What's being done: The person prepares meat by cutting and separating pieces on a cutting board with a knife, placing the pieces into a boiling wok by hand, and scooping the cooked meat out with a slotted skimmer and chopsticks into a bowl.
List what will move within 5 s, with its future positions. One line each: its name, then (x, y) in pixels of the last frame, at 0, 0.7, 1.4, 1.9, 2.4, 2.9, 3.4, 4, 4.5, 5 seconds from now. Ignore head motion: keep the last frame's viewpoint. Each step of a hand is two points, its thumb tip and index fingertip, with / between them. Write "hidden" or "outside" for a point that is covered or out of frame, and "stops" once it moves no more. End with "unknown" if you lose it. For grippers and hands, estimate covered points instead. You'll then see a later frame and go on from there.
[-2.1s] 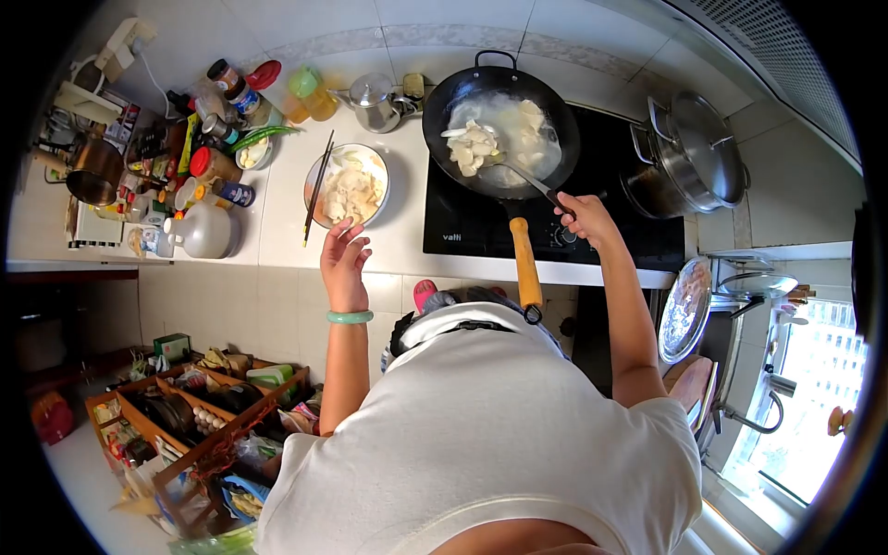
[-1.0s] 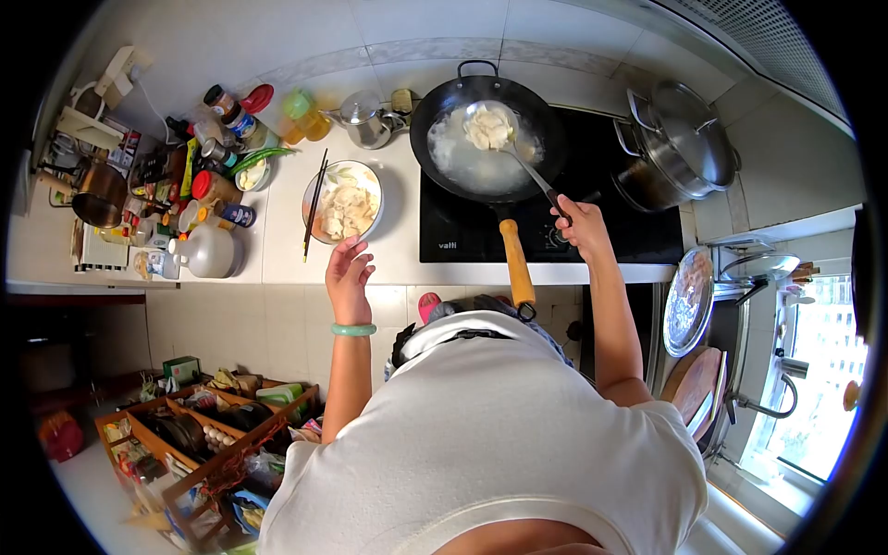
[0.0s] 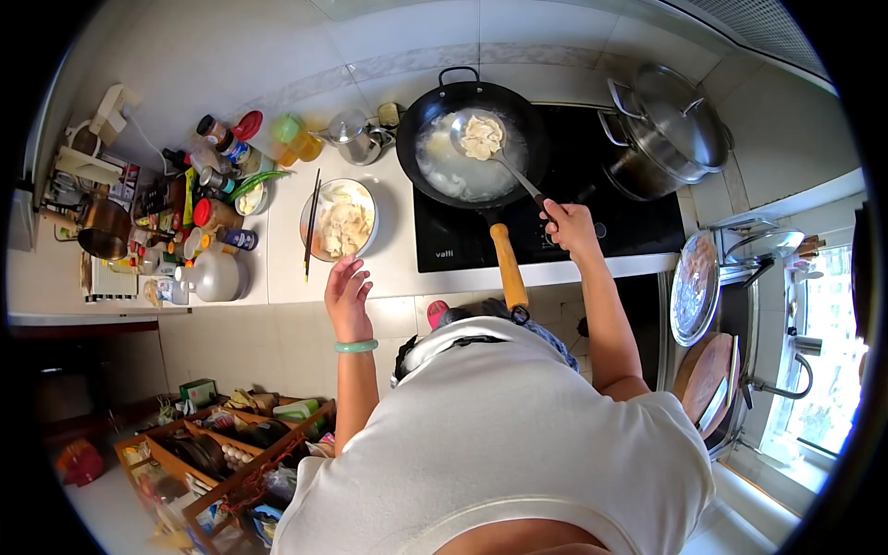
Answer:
metal slotted skimmer: (504, 161) (499, 147) (416, 170) (370, 174) (528, 124) (489, 124) (473, 170) (481, 165) (503, 147) (499, 175)
scoop of pale meat slices: (481, 137) (464, 119) (376, 162) hidden hidden hidden hidden (445, 145) (442, 152) (440, 159)
left hand: (360, 270)/(351, 253) (363, 268)/(357, 252) (326, 287)/(317, 271) (313, 309)/(304, 294) (336, 283)/(328, 268) unknown
right hand: (546, 196)/(545, 214) (554, 190)/(547, 207) (478, 181)/(486, 201) (428, 176)/(444, 189) (564, 157)/(577, 162) (521, 150)/(537, 154) (523, 177)/(534, 197) (536, 186)/(540, 205) (549, 187)/(563, 190) (537, 196)/(547, 214)

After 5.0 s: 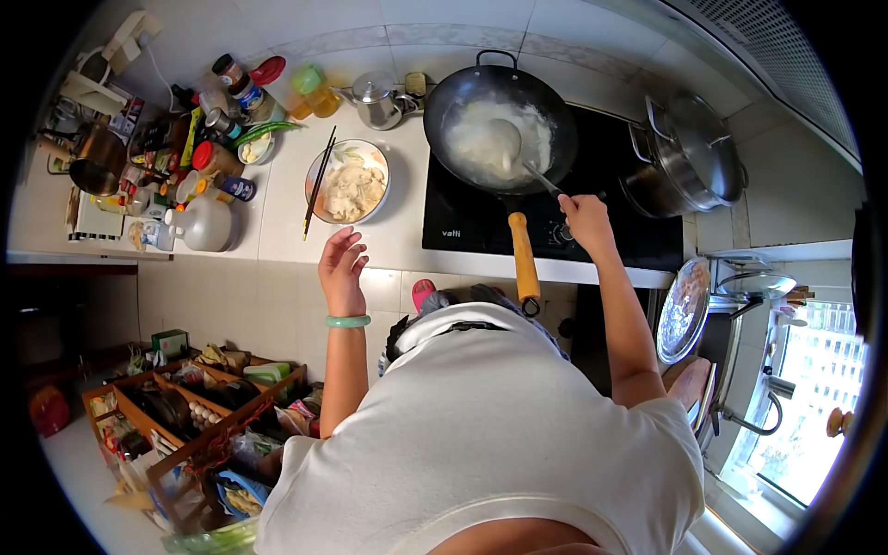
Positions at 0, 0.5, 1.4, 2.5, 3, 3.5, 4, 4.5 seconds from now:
metal slotted skimmer: (526, 165) (501, 165) (527, 158) (541, 145) (550, 147) (535, 150) (539, 118) (529, 125)
scoop of pale meat slices: (470, 137) (467, 144) (499, 124) (517, 117) (523, 125) (509, 120) (520, 83) (498, 95)
right hand: (561, 193)/(566, 212) (548, 188)/(547, 208) (573, 199)/(566, 217) (575, 193)/(567, 209) (582, 196)/(575, 211) (582, 186)/(572, 203) (588, 168)/(578, 186) (582, 167)/(573, 185)

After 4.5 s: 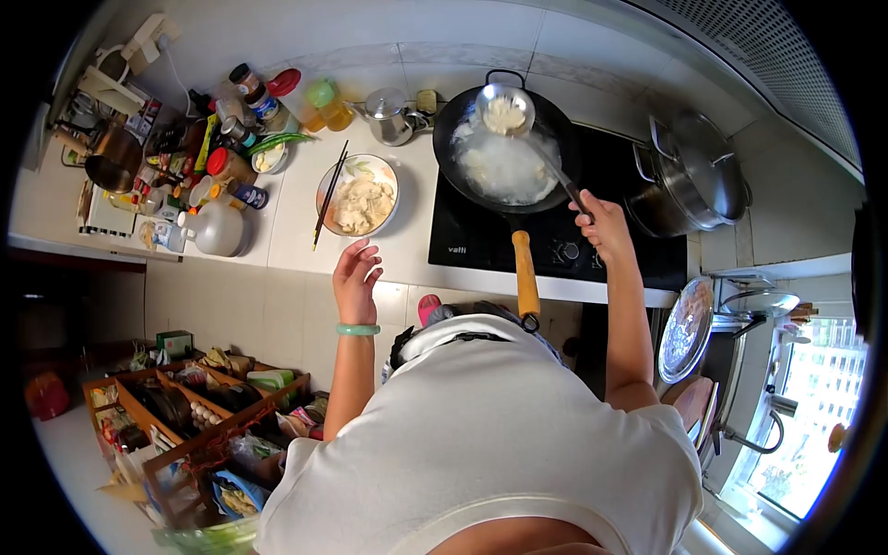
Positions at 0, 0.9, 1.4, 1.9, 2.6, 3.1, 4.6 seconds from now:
metal slotted skimmer: (533, 144) (405, 175) (558, 132) (556, 152) (514, 176) (546, 172) (476, 167)
scoop of pale meat slices: (504, 115) hidden hidden hidden (482, 153) (518, 137) (475, 132)
left hand: (370, 255)/(367, 239) (346, 269)/(341, 253) (363, 256)/(360, 242) (376, 245)/(374, 229) (375, 247)/(373, 232) (420, 220)/(420, 202) (482, 219)/(487, 226)
right hand: (584, 186)/(575, 204) (449, 196)/(467, 197) (593, 177)/(605, 181) (582, 179)/(594, 190) (562, 203)/(559, 223) (580, 211)/(573, 230) (332, 207)/(328, 201)

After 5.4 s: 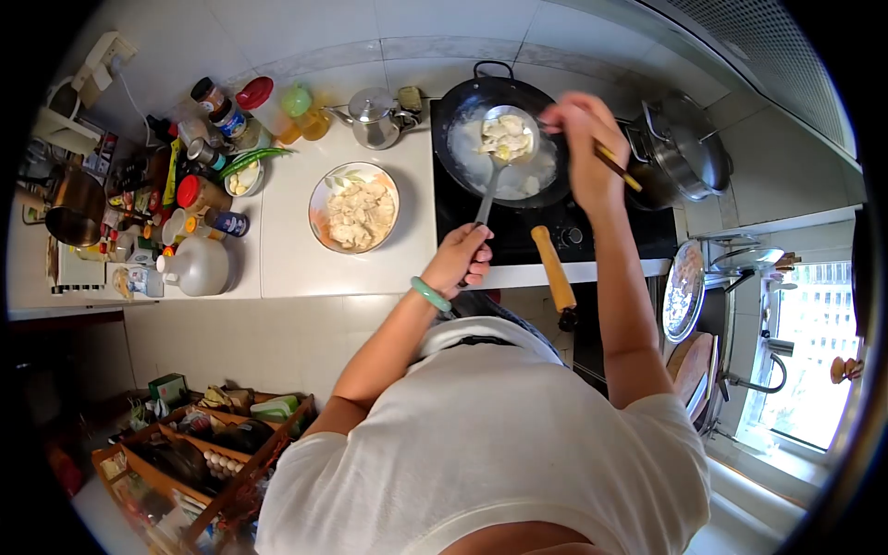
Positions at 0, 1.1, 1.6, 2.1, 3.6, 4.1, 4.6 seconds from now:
metal slotted skimmer: (495, 173) (498, 179) (500, 174) (502, 168) (359, 220) (329, 234) (447, 149)
pair of dark chopsticks with gold ends: (590, 143) (606, 176) (585, 172) (582, 164) (601, 177) (596, 173) (615, 172)
scoop of pale meat slices: (506, 136) (511, 141) (513, 135) (515, 130) (367, 186) hidden hidden
right hand: (563, 109)/(552, 113) (593, 168)/(594, 162) (572, 161)/(575, 160) (571, 149)/(574, 152) (629, 167)/(604, 170) (610, 165)/(599, 163) (618, 164)/(613, 161)

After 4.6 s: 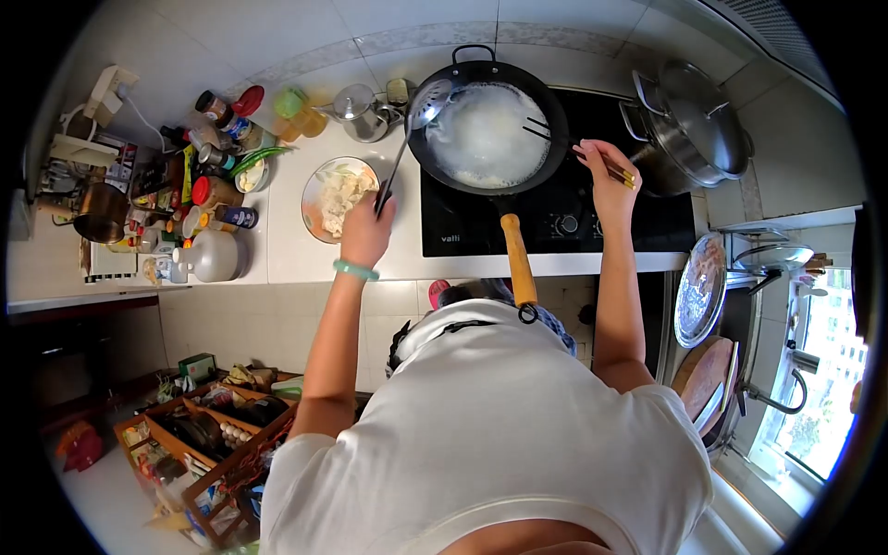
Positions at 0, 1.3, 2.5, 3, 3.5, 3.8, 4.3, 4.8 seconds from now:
metal slotted skimmer: (405, 140) (505, 160) (457, 172) (455, 177) (454, 174) (443, 168) (438, 164) (421, 152)
pair of dark chopsticks with gold ends: (579, 150) (638, 201) (554, 133) (545, 146) (550, 136) (562, 138) (542, 146) (564, 143)
scoop of pale meat slices: hidden (539, 139) (493, 138) (488, 147) (487, 146) (476, 136) (470, 130) (444, 117)
left hand: (392, 200)/(379, 199) (477, 170)/(469, 176) (412, 212)/(412, 221) (409, 217)/(409, 224) (408, 216)/(405, 222) (402, 211)/(401, 216) (400, 205)/(400, 214) (386, 201)/(387, 208)
right hand: (589, 141)/(584, 139) (644, 183)/(637, 178) (561, 125)/(561, 120) (552, 139)/(552, 135) (559, 128)/(558, 123) (580, 128)/(574, 123) (546, 131)/(543, 132) (573, 125)/(570, 125)

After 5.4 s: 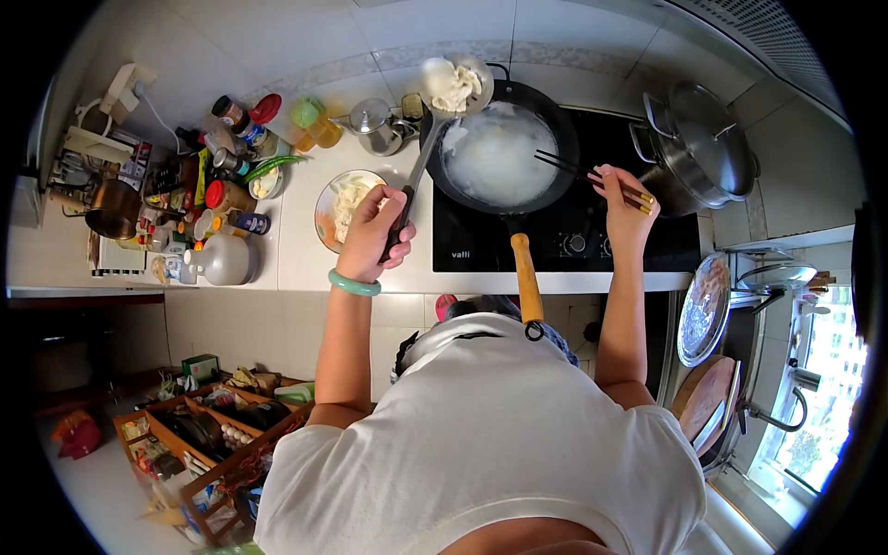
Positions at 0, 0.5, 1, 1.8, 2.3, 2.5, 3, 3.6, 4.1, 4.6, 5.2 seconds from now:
metal slotted skimmer: (431, 136) (441, 156) (324, 238) (442, 134) (477, 170) (491, 181) (508, 174) (485, 174) (459, 184) (469, 191) (476, 195)
pair of dark chopsticks with gold ends: (594, 179) (572, 166) (551, 158) (605, 192) (626, 212) (626, 210) (627, 207) (591, 174) (561, 169) (549, 165) (571, 179)
scoop of pale meat slices: (454, 86) (462, 114) (339, 203) hidden hidden hidden (548, 159) (524, 142) (494, 148) (503, 161) (515, 160)
left hand: (403, 190)/(400, 198) (412, 201)/(407, 210) (328, 296)/(319, 296) (421, 177)/(411, 171) (445, 184)/(438, 191) (458, 189)/(451, 199) (476, 181)/(472, 191) (446, 210)/(440, 223) (426, 225)/(421, 238) (425, 231)/(419, 244) (434, 229)/(428, 243)
right hand: (605, 165)/(601, 163) (572, 152)/(573, 155) (561, 141)/(561, 143) (615, 179)/(612, 179) (635, 196)/(632, 195) unknown

